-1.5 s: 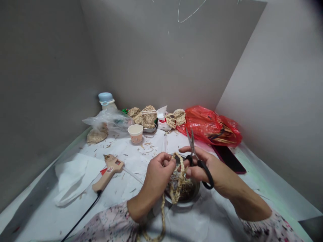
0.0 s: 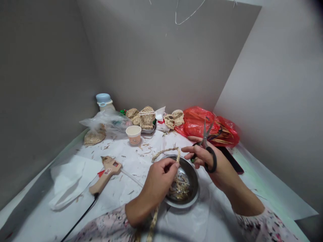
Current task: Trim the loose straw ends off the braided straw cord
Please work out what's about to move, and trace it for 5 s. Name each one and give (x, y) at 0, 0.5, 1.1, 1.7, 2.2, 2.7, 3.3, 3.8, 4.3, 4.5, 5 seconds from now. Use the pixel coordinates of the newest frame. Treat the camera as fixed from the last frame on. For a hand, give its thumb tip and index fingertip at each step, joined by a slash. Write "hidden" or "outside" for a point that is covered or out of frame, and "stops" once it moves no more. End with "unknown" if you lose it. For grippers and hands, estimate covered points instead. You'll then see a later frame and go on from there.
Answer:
braided straw cord: (178, 161) (176, 166) (177, 170) (172, 172) (173, 173) (173, 174) (174, 173) (184, 177) (179, 174) stops
black-handled scissors: (205, 145) (195, 150) (193, 150) (191, 164) (190, 166) (189, 166) (196, 152) (196, 147) (192, 152) (190, 159) (190, 163)
left hand: (179, 164)/(181, 171) (179, 168)/(185, 169) (183, 167)/(181, 169) (179, 164)/(178, 164) (180, 165)/(179, 164) (180, 166)/(180, 165) (181, 166)/(181, 164) (189, 173)/(188, 173) (180, 168)/(179, 168) (180, 165)/(179, 165) (180, 165)/(178, 163)
right hand: (194, 146)/(189, 139) (183, 155)/(186, 148) (182, 154)/(184, 149) (200, 175)/(192, 169) (201, 179)/(192, 173) (203, 177)/(191, 173) (188, 159)/(188, 154) (186, 152)/(189, 148) (183, 158)/(185, 153) (194, 169)/(190, 166) (202, 173)/(193, 169)

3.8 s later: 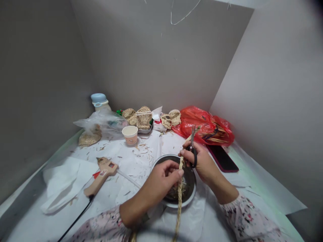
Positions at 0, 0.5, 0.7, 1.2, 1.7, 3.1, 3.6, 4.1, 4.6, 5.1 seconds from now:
braided straw cord: (180, 176) (174, 173) (174, 173) (172, 173) (171, 173) (169, 173) stops
black-handled scissors: (192, 147) (188, 151) (186, 159) stops
left hand: (185, 172)/(183, 172) (176, 167)/(175, 168) (175, 165)/(175, 164) (176, 164)/(174, 163) (175, 164)/(173, 166) (172, 161)/(170, 169) (172, 161)/(172, 169) (172, 160)/(172, 169) (172, 161)/(174, 170) (173, 163)/(178, 167)
right hand: (182, 152)/(185, 147) (179, 157)/(181, 152) (190, 168)/(185, 165) (197, 172)/(189, 168) (197, 167)/(192, 166) (193, 166)/(190, 164) (195, 166)/(190, 164) (195, 170)/(190, 165) (195, 167)/(190, 164) (196, 166)/(191, 166)

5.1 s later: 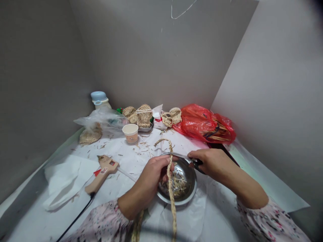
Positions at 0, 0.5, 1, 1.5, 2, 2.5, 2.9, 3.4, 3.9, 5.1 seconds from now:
left hand: (173, 161)/(178, 165) (172, 161)/(174, 168) (172, 160)/(174, 166) (170, 159)/(172, 165) (170, 158)/(171, 163) (172, 160)/(173, 163) (171, 160)/(173, 166) (171, 160)/(173, 164) (171, 161)/(174, 164) (173, 162)/(176, 154)

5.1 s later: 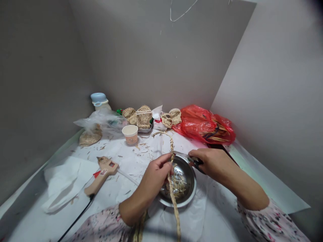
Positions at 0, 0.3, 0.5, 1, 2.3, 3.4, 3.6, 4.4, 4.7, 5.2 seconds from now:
braided straw cord: (169, 175) (169, 175) (169, 175) (171, 178) (165, 187) (166, 181) (165, 182) (161, 181) (158, 180) (155, 179)
black-handled scissors: (188, 157) (189, 157) (189, 158) (194, 151) (189, 150) (190, 148) (190, 151) (184, 157) (181, 153) (180, 154)
left hand: (173, 164)/(176, 155) (172, 164)/(175, 155) (173, 165)/(175, 155) (174, 168)/(180, 158) (171, 175)/(175, 166) (174, 167)/(179, 166) (172, 166)/(176, 163) (164, 162)/(167, 159) (160, 158)/(162, 155) (158, 156)/(160, 152)
right hand: (200, 163)/(193, 162) (203, 163)/(194, 163) (200, 162)/(194, 164) (188, 158)/(189, 151) (177, 153)/(180, 147) (178, 153)/(181, 146) (180, 152)/(183, 145) (187, 164)/(181, 156) (181, 160)/(178, 154) (179, 160)/(177, 153)

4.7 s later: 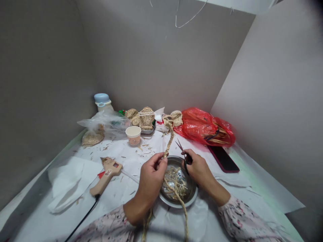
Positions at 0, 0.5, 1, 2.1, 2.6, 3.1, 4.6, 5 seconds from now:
braided straw cord: (165, 180) (162, 179) (163, 180) (162, 181) (163, 182) (170, 182) (176, 187) (174, 188)
black-handled scissors: (184, 154) (184, 155) (180, 159) (178, 162) (178, 162) (204, 144) (190, 155) (191, 156)
left hand: (167, 159)/(168, 155) (164, 157)/(166, 153) (166, 160)/(170, 154) (165, 161)/(169, 156) (166, 162)/(169, 164) (178, 168)/(187, 173) (181, 170)/(177, 166) (179, 170)/(181, 168)
right hand: (184, 161)/(181, 155) (183, 161)/(181, 154) (191, 168)/(180, 158) (189, 171)/(178, 161) (189, 171)/(178, 164) (194, 151)/(192, 140) (179, 163)/(181, 156) (179, 162)/(182, 155)

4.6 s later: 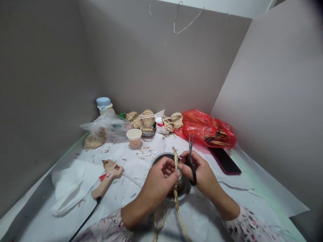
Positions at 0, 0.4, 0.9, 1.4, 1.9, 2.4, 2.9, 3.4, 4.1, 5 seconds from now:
braided straw cord: (176, 190) (174, 191) (175, 191) (175, 192) (179, 191) (179, 192) (175, 192) (173, 194) (174, 194) (150, 189)
black-handled scissors: (190, 157) (191, 158) (191, 158) (192, 157) (200, 151) (200, 152) (199, 152) (196, 155) (196, 154) (190, 159)
left hand: (181, 173)/(177, 169) (179, 173)/(181, 171) (179, 173)/(182, 169) (179, 174)/(182, 171) (179, 171)/(184, 171) (184, 177)/(185, 173) (183, 176)/(184, 178) (180, 173)/(183, 176) (173, 163)/(174, 166) (149, 149)/(150, 154)
right hand: (179, 165)/(181, 159) (179, 165)/(182, 157) (180, 164)/(183, 156) (181, 163)/(183, 156) (188, 155)/(192, 151) (187, 158)/(190, 153) (187, 158)/(190, 153) (183, 162)/(186, 156) (185, 160)/(188, 154) (189, 164)/(187, 157)

